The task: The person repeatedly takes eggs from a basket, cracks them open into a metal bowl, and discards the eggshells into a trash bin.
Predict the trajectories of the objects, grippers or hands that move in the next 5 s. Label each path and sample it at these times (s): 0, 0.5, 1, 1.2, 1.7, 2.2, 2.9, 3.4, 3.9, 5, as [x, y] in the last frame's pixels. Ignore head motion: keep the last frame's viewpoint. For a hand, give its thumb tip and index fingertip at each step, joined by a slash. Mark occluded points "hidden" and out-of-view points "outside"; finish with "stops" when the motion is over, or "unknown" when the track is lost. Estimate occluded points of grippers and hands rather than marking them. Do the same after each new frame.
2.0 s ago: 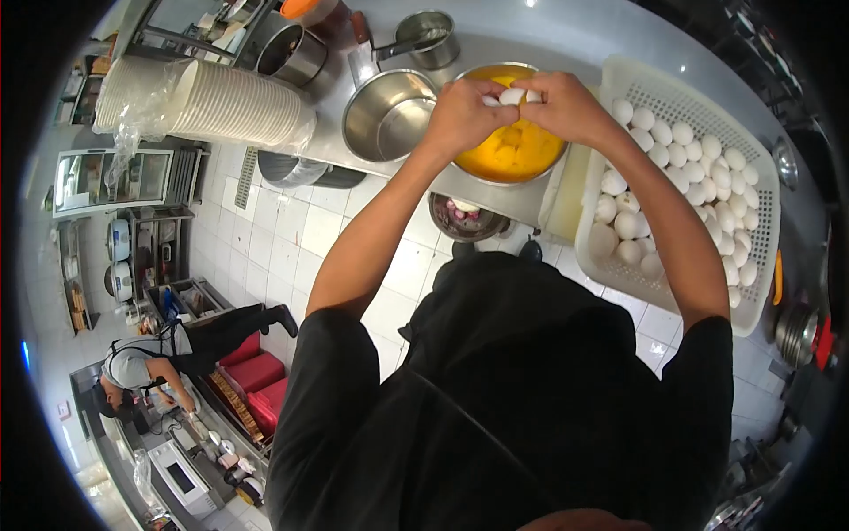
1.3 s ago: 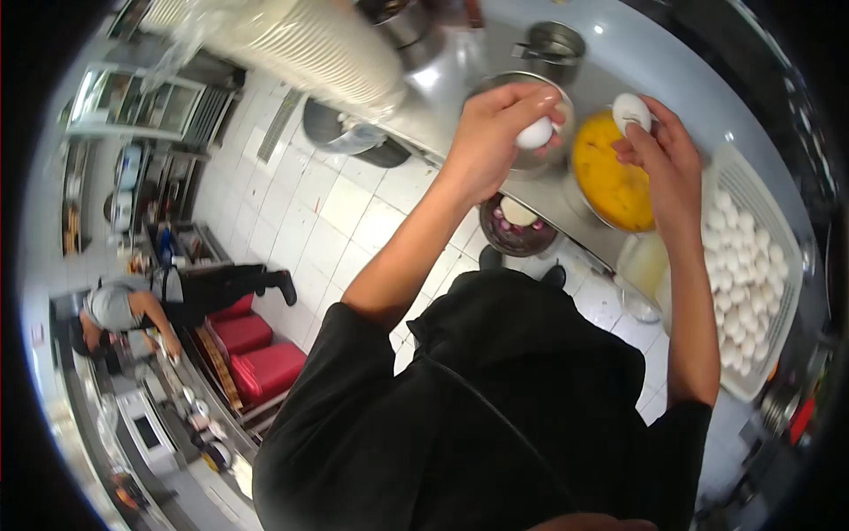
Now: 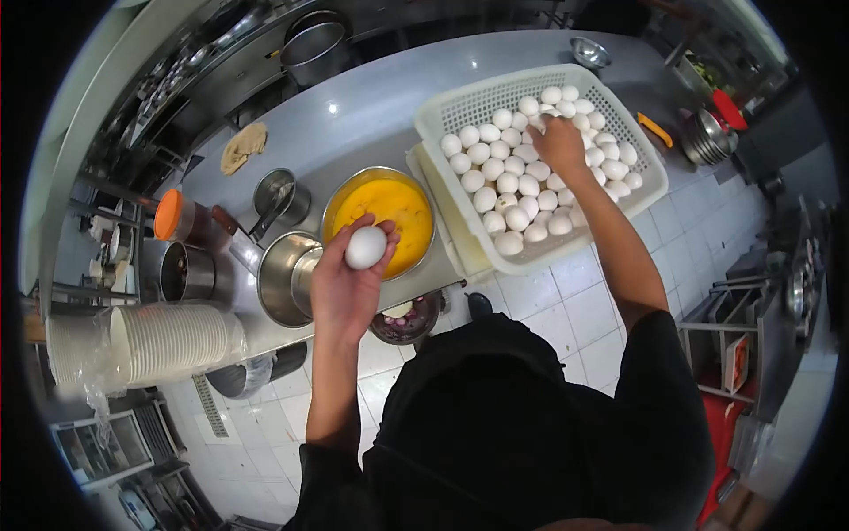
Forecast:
white egg: [366, 247] [375, 208] [376, 204] [372, 208] [366, 202] [356, 202] [269, 286] [170, 406] hidden hidden
white egg: [539, 125] [501, 108] [380, 190] [382, 171] [405, 191] [380, 183] [336, 234] [325, 339] [564, 190] [532, 141]
left hand: [340, 229]/[368, 221] [352, 198]/[371, 190] [355, 196]/[369, 185] [350, 200]/[365, 189] [375, 205]/[367, 188] [366, 210]/[353, 196] [263, 301]/[260, 270] [176, 413]/[186, 411] [364, 264]/[369, 239] [443, 137]/[459, 136]
right hand: [530, 130]/[541, 119] [501, 121]/[498, 97] [392, 199]/[375, 173] [391, 178]/[380, 160] [379, 200]/[369, 193] [371, 204]/[358, 191] [305, 232]/[305, 208] [311, 328]/[310, 329] [574, 200]/[562, 173] [531, 153]/[541, 125]

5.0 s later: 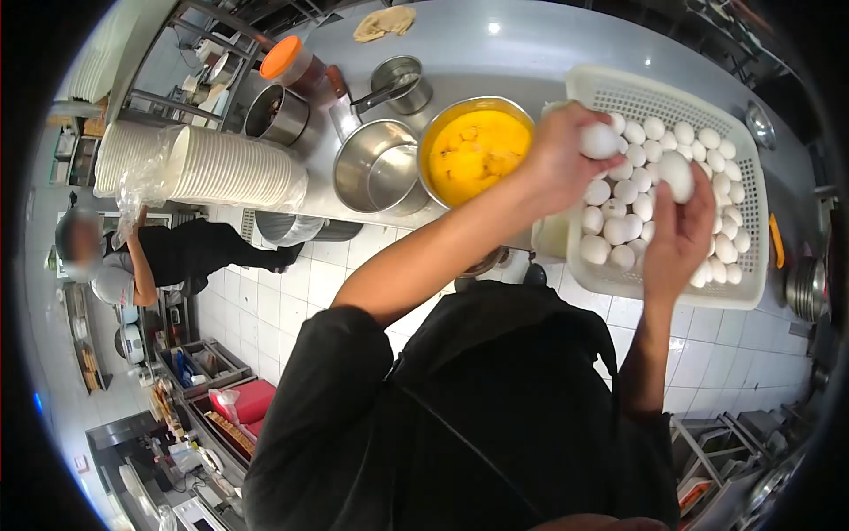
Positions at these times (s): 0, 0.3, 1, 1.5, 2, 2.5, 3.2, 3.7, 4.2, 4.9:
steel pot full of yolks: [478, 153] [478, 153] [478, 153] [478, 153] [478, 153] [478, 153] [478, 153] [484, 158] [494, 93] [495, 64]
white egg: [675, 175] [542, 116] [529, 146] [514, 112] [510, 112] [453, 146] [514, 241] [641, 247] [678, 220] [661, 218]
white egg: [598, 141] [484, 124] [490, 128] [481, 121] [473, 121] [312, 174] hidden hidden hidden hidden
left hand: [591, 112]/[607, 120] [461, 100]/[487, 103] [479, 103]/[504, 101] [488, 137]/[480, 120] [473, 135]/[468, 109] [308, 188]/[311, 157] [231, 234]/[246, 228] [455, 195]/[468, 207] [475, 120]/[476, 128] [419, 189]/[404, 176]
right hand: [668, 186]/[692, 165] [518, 137]/[557, 100] [507, 126]/[508, 121] [497, 130]/[490, 115] [495, 126]/[482, 103] [426, 133]/[434, 98] [514, 214]/[510, 204] [654, 219]/[641, 212] [693, 213]/[679, 193] [681, 216]/[671, 198]

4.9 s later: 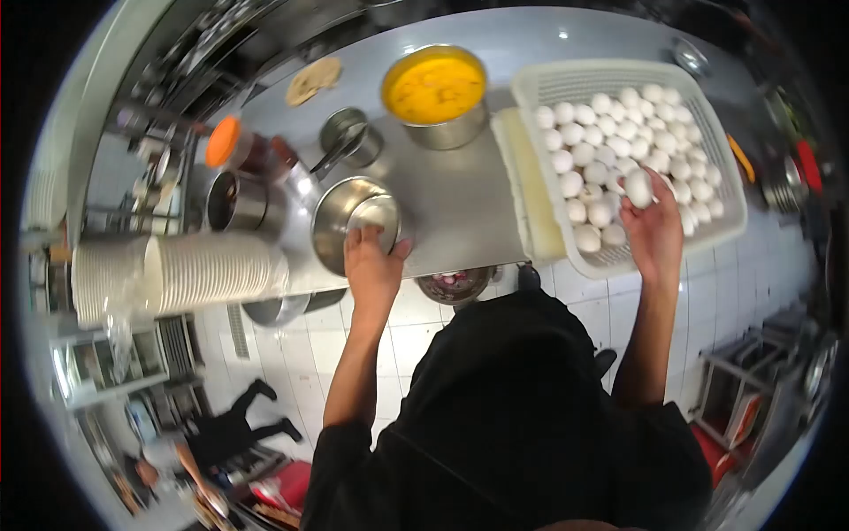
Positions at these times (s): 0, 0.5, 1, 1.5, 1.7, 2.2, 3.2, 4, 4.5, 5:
shiny steel pot: [356, 224] [449, 195] [472, 181] stops
white egg: [639, 187] [693, 201] [724, 206] [684, 154] [611, 138] [464, 204] [477, 161] [503, 149] [470, 135] [481, 133]
white egg: hidden hidden [641, 115] [613, 107] [510, 155] hidden hidden hidden [448, 156] [454, 155]
left hand: [404, 238]/[385, 230] [510, 230]/[499, 209] [638, 113]/[643, 99] [607, 94]/[609, 91] [490, 137]/[504, 133] [446, 173]/[462, 168] [457, 142]/[463, 128] [481, 162]/[461, 157] [462, 161]/[441, 151] [466, 167]/[447, 149]
right hand: [657, 180]/[642, 166] [702, 207]/[699, 186] [732, 210]/[730, 198] [685, 165]/[691, 140] [608, 155]/[612, 115] [456, 219]/[453, 173] [470, 169]/[464, 133] [473, 148]/[456, 138] [465, 158]/[448, 146] [476, 153]/[454, 140]

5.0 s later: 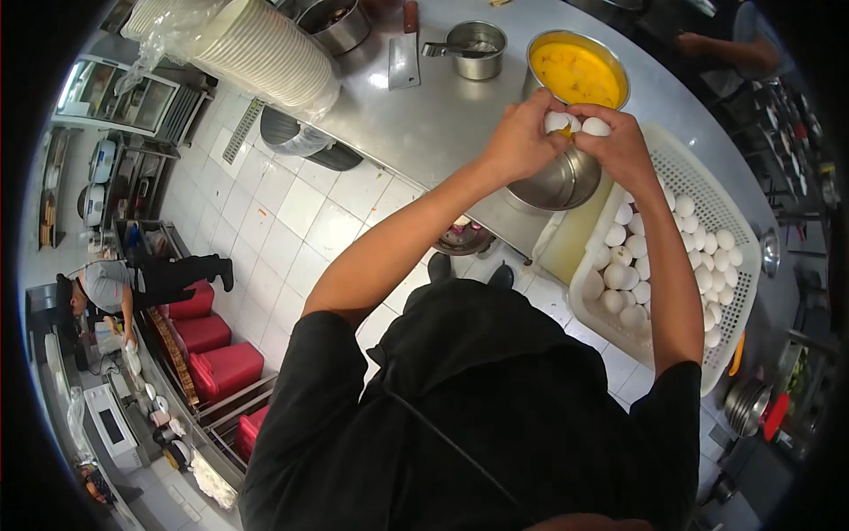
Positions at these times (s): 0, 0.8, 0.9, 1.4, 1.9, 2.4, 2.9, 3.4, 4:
white egg: [596, 127] [631, 169] [600, 209] [606, 256] [697, 364] [718, 378] [677, 191] [593, 133] [597, 154]
white egg: [561, 122] [281, 140] hidden hidden hidden hidden hidden hidden hidden
white egg: hidden hidden hidden hidden hidden [673, 348] [601, 139] [573, 130] [574, 133]
left hand: [562, 139]/[559, 113] [279, 142]/[279, 128] [235, 152]/[236, 145] [207, 101]/[212, 93] [660, 317]/[680, 309] [661, 348]/[678, 354] [609, 114]/[617, 126] [570, 99]/[589, 112] [584, 125]/[584, 119]
right hand: [580, 136]/[571, 113] [608, 160]/[610, 134] [588, 179]/[592, 158] [619, 242]/[623, 232] [696, 370]/[707, 352] [718, 385]/[728, 375] [662, 203]/[692, 182] [587, 142]/[608, 117] [591, 128]/[582, 116]

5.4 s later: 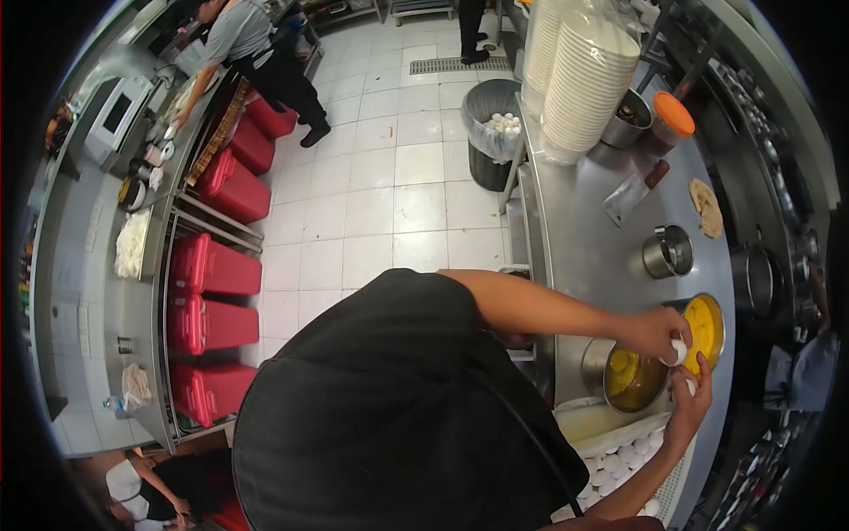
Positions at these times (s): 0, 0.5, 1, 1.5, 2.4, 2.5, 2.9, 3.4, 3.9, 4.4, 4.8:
white egg: [690, 386] [650, 419] [602, 402] [624, 491] outside [641, 513] [711, 422] [685, 392] [671, 405] stops
white egg: [675, 352] [614, 218] [473, 103] hidden hidden hidden hidden hidden hidden hidden hidden
white egg: hidden hidden hidden hidden [657, 466] [679, 450] [669, 361] [663, 364] [671, 378] [667, 372] [667, 370]
left hand: [669, 360]/[685, 344] [618, 214]/[616, 208] [465, 86]/[467, 98] [644, 313]/[651, 314] [650, 462]/[666, 461] [677, 455]/[686, 448] [684, 348]/[686, 361] [682, 350]/[681, 366] [675, 384]/[679, 380] [659, 379]/[673, 372] [658, 372]/[673, 370]
right hand: [680, 374]/[698, 355] [663, 398]/[675, 385] [618, 384]/[622, 373] [631, 507]/[638, 491] outside/[630, 530] [634, 512]/[651, 512] [696, 420]/[721, 424] [683, 393]/[697, 388] [673, 391]/[674, 381] [662, 388]/[672, 375] [662, 392]/[673, 377]

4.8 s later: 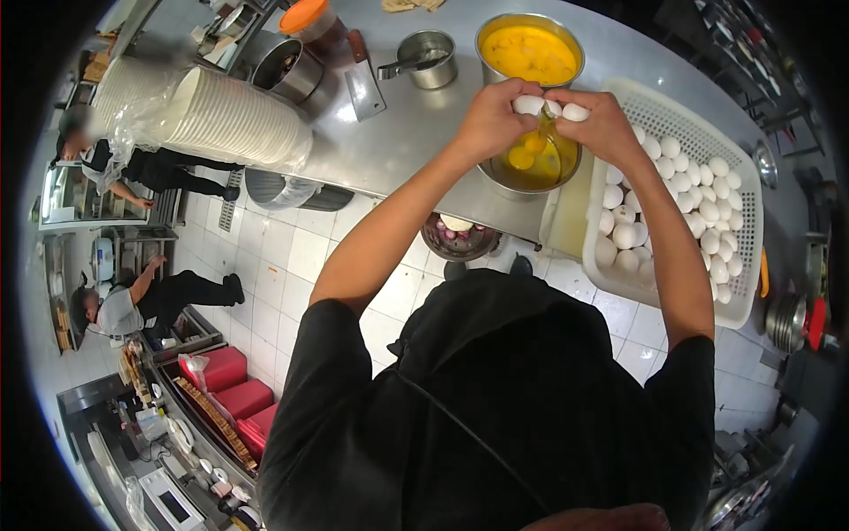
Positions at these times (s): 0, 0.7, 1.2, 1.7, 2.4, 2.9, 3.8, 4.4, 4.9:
white egg: [574, 113] [506, 149] [447, 232] [661, 283] [733, 312] [615, 140] [577, 137] [569, 106] [555, 170]
white egg: [535, 105] [320, 189] [226, 180] hidden hidden hidden hidden hidden hidden
white egg: hidden hidden hidden hidden [677, 284] [539, 123] [540, 121] [533, 106] [314, 200]
left hand: [532, 118]/[539, 96] [311, 192]/[319, 176] [206, 200]/[221, 202] [611, 211]/[625, 175] [666, 291]/[683, 279] [531, 100]/[543, 101] [542, 105]/[555, 100] [533, 121]/[541, 88] [301, 197]/[309, 187]
right hand: [560, 120]/[549, 99] [482, 144]/[480, 130] [438, 208]/[438, 205] [659, 298]/[671, 261] [735, 321]/[741, 300] [601, 155]/[628, 119] [553, 122]/[545, 110] [551, 116]/[547, 93] [532, 152]/[530, 141]

